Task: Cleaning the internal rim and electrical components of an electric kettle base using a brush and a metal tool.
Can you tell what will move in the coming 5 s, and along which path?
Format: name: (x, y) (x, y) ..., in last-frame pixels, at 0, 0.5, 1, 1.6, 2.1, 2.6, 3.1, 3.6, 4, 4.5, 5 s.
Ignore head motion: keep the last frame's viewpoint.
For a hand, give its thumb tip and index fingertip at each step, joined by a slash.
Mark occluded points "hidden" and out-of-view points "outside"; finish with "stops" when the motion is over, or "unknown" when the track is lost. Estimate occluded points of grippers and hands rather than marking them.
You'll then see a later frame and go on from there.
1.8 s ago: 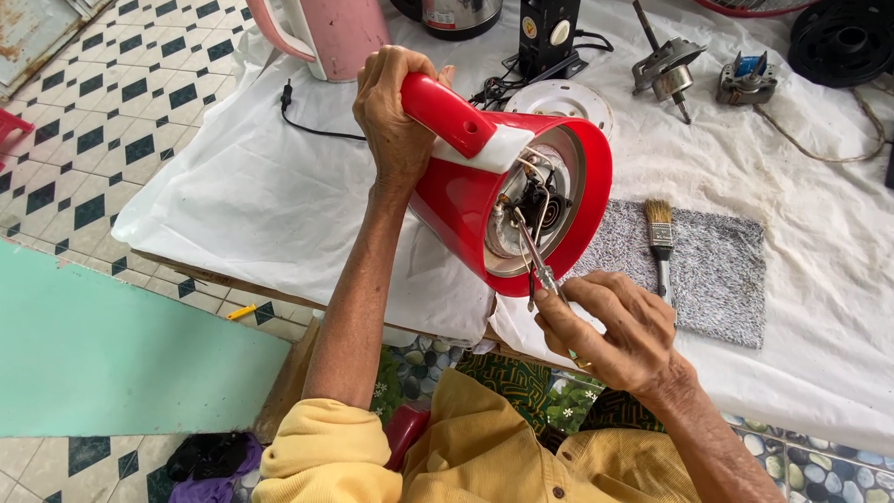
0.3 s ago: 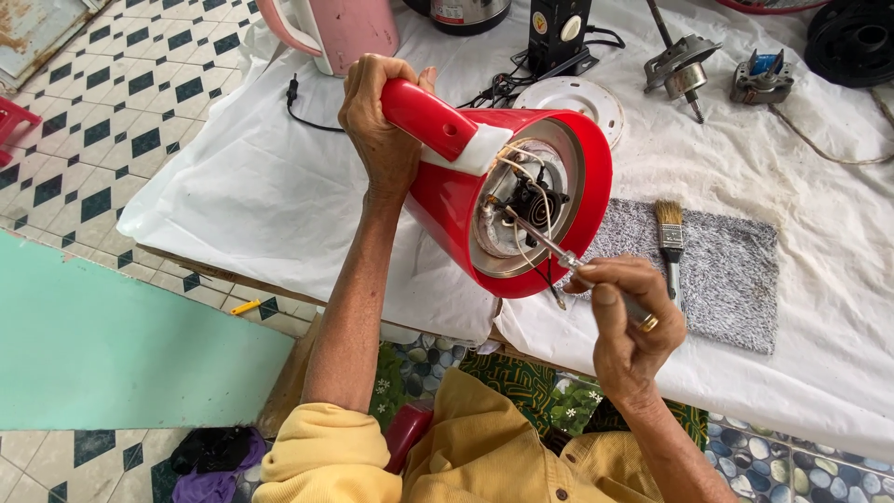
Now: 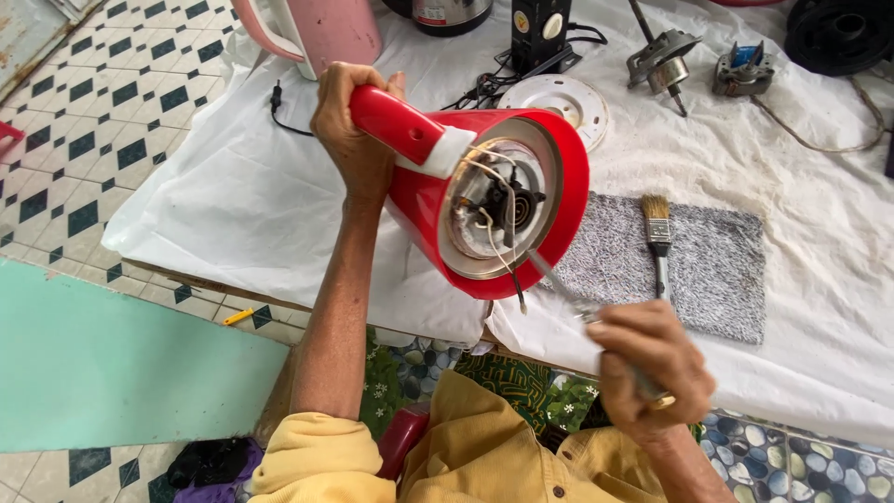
metal tester screwdriver: (594, 321) (621, 259) (622, 250) (607, 266) (596, 261) (592, 276) (581, 293) (612, 332) (559, 324) (581, 296) (617, 298)
left hand: (400, 78)/(381, 92) (400, 75)/(383, 92) (396, 73)/(380, 96) (401, 69)/(384, 90) (398, 69)/(382, 90) (407, 67)/(391, 86) (408, 68)/(392, 85) (420, 76)/(397, 86) (412, 77)/(390, 85) (406, 72)/(387, 88) (411, 68)/(393, 86)
right hand: (609, 346)/(596, 334) (644, 276)/(630, 263) (643, 256)/(631, 251) (616, 266)/(608, 264) (597, 267)/(595, 264) (598, 283)/(590, 277) (594, 307)/(585, 298) (621, 336)/(612, 329) (565, 343)/(559, 328) (586, 312)/(578, 300) (623, 309)/(616, 298)

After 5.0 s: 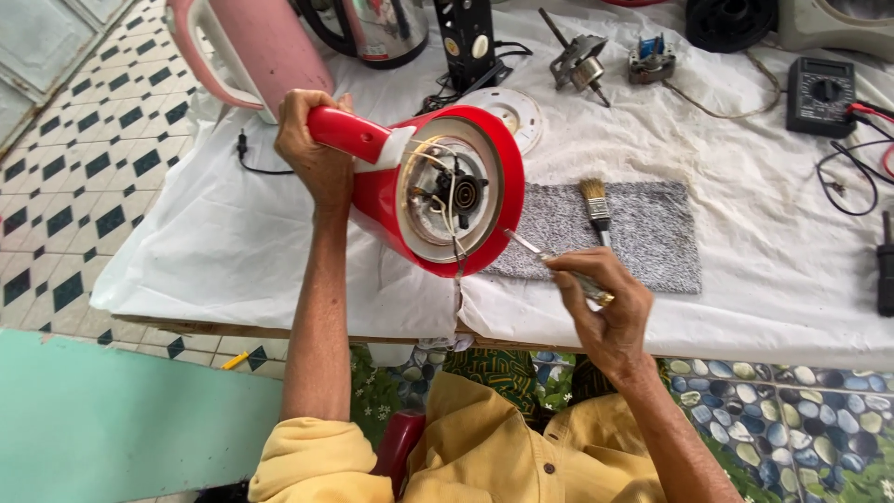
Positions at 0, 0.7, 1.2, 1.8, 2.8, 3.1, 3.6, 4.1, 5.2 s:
metal tester screwdriver: (556, 265) (616, 194) stops
paintbrush with gray and black handle: (601, 229) (601, 229) (612, 235) (627, 230) (531, 180) (539, 180) (560, 230) (568, 217) (567, 214)
right hand: (560, 274)/(554, 265) (601, 256)/(621, 244) (633, 240)/(626, 226) (643, 243)/(646, 218) (547, 209)/(541, 195) (549, 204)/(541, 191) (578, 227)/(574, 224) (596, 215)/(596, 214) (607, 206)/(595, 213)

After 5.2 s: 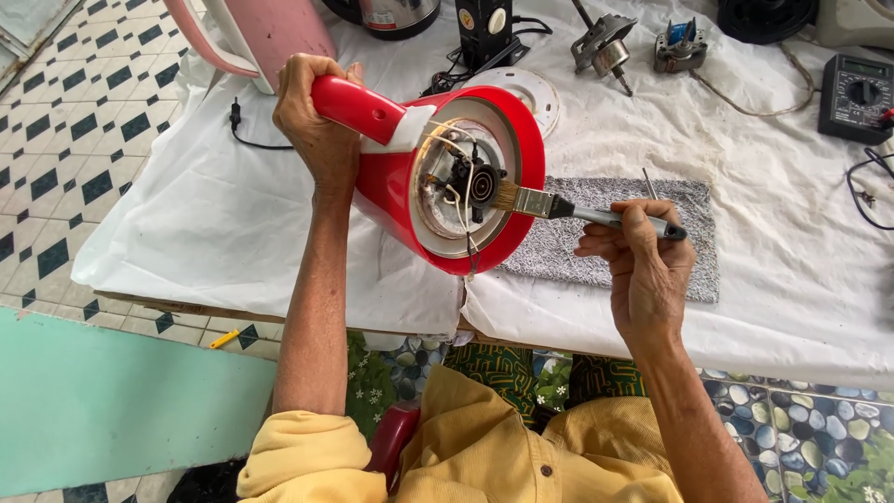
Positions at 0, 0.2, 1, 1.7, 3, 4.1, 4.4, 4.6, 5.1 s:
red electric kettle: (432, 166) (431, 167) (433, 165) (433, 166) (442, 164) outside outside (808, 272) (477, 155)
paintbrush with gray and black handle: (587, 214) (580, 223) (591, 213) (578, 242) (660, 239) outside outside outside (886, 321)
left hand: (357, 68)/(340, 84) (354, 69)/(340, 85) (360, 65)/(342, 79) (362, 67)/(342, 80) (376, 69)/(357, 83) outside outside (847, 101)/(826, 120) (409, 51)/(410, 48)
right hand: (633, 208)/(618, 215) (628, 218)/(612, 221) (631, 204)/(620, 206) (602, 233)/(601, 235) (695, 229)/(683, 232) outside outside outside outside/(871, 294)

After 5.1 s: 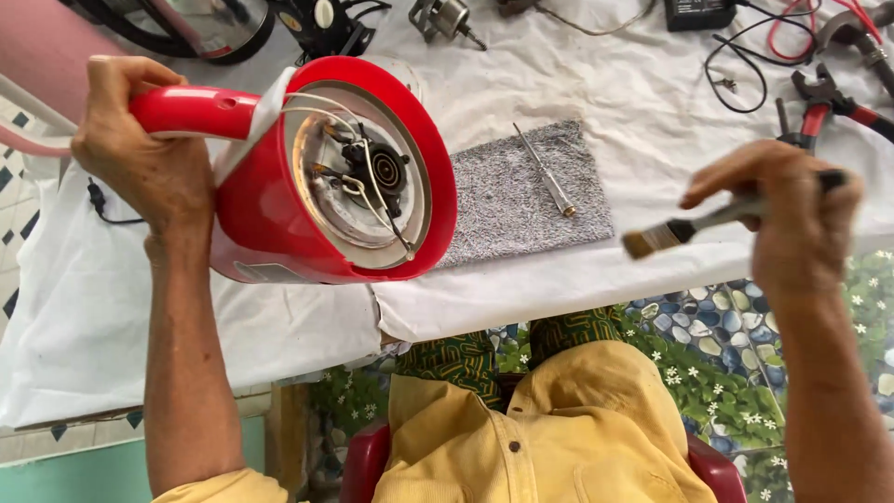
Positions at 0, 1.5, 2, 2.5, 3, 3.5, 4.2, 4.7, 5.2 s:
red electric kettle: (310, 170) (282, 198) (283, 202) (279, 206) (260, 214) (263, 212) (292, 229) (298, 225) (307, 224)
paintbrush with gray and black handle: (729, 212) (438, 289) (378, 375) (401, 375) (452, 335) (781, 312) (878, 262) outside outside
left hand: (179, 89)/(170, 88) (205, 123)/(221, 142) (214, 120)/(227, 141) (206, 128)/(226, 149) (204, 93)/(206, 93) (189, 111)/(221, 122) (213, 148)/(221, 141) (231, 162)/(223, 152) (215, 164)/(217, 151)
right hand: (773, 142)/(713, 189) (452, 299)/(445, 299) (401, 403)/(387, 391) (423, 399)/(407, 391) (474, 355)/(469, 351) (850, 283)/(814, 295) (851, 203)/(866, 266) outside outside

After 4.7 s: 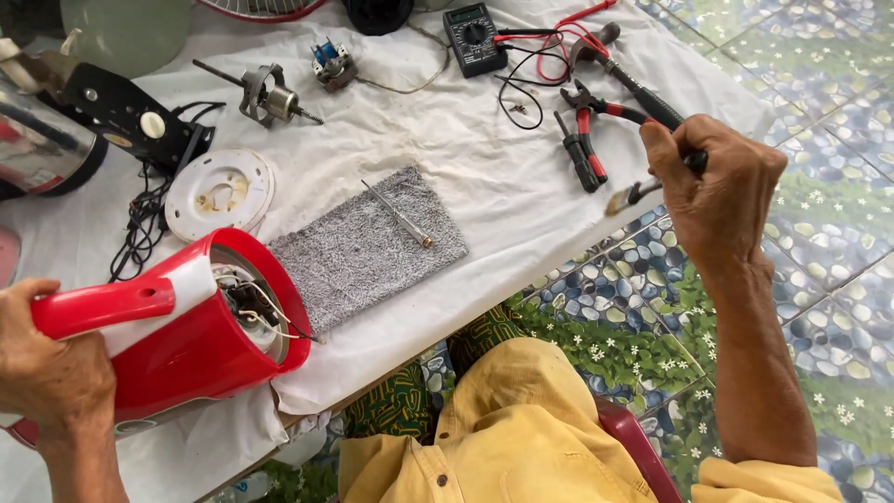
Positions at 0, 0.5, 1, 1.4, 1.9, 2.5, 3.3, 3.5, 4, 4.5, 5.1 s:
red electric kettle: (165, 333) (172, 329) (216, 312) (195, 313) (198, 316) (219, 318) (210, 320) (217, 314) (214, 303) stops
paintbrush with gray and black handle: (657, 184) (656, 179) (572, 199) (365, 240) (283, 266) (317, 285) (333, 305) (342, 305) (371, 297) (381, 313) (390, 280)
left hand: (68, 292)/(52, 285) (43, 300)/(40, 287) (24, 277)/(25, 267) outside (1, 278)/outside (34, 249)/(25, 249) (37, 261)/(18, 266) (41, 260)/(25, 262) (36, 261)/(22, 247) (22, 261)/(7, 252) (27, 262)/(11, 252)
right hand: (644, 135)/(659, 169) (664, 134)/(674, 166) (618, 165)/(606, 179) (420, 255)/(408, 237) (319, 303)/(293, 286) (350, 323)/(329, 301) (352, 314)/(335, 306) (355, 316)/(343, 313) (383, 305)/(372, 304) (390, 307)/(385, 313) (410, 248)/(399, 264)

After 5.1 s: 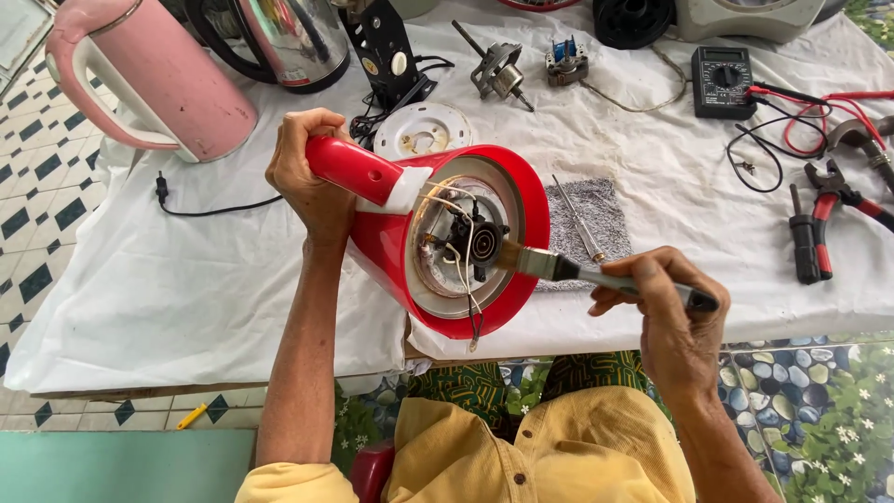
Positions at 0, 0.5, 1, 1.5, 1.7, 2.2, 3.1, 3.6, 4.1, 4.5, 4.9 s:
red electric kettle: (433, 231) (434, 241) (447, 244) (455, 245) (456, 243) (455, 236) (447, 235) (449, 235) (454, 233) (450, 217) (447, 212)
paintbrush with gray and black handle: (601, 278) (610, 256) (605, 247) (554, 298) (566, 280) (576, 285) (556, 290) (505, 275) (509, 258) (547, 282) (511, 344)
left hand: (335, 137)/(338, 125) (336, 137)/(336, 134) (355, 134)/(353, 131) (367, 132)/(372, 129) (367, 130)/(373, 126) (362, 127)/(368, 122) (350, 134)/(354, 127) (355, 134)/(362, 127) (362, 133)/(369, 125) (360, 132)/(355, 118) (354, 131)/(352, 119)
right hand: (644, 258)/(614, 268) (645, 261)/(626, 248) (626, 268)/(620, 251) (567, 333)/(557, 307) (588, 310)/(579, 291) (601, 300)/(586, 300) (581, 298)/(568, 292) (470, 277)/(505, 287) (486, 253)/(517, 274) (547, 284)/(549, 296) (502, 386)/(505, 358)

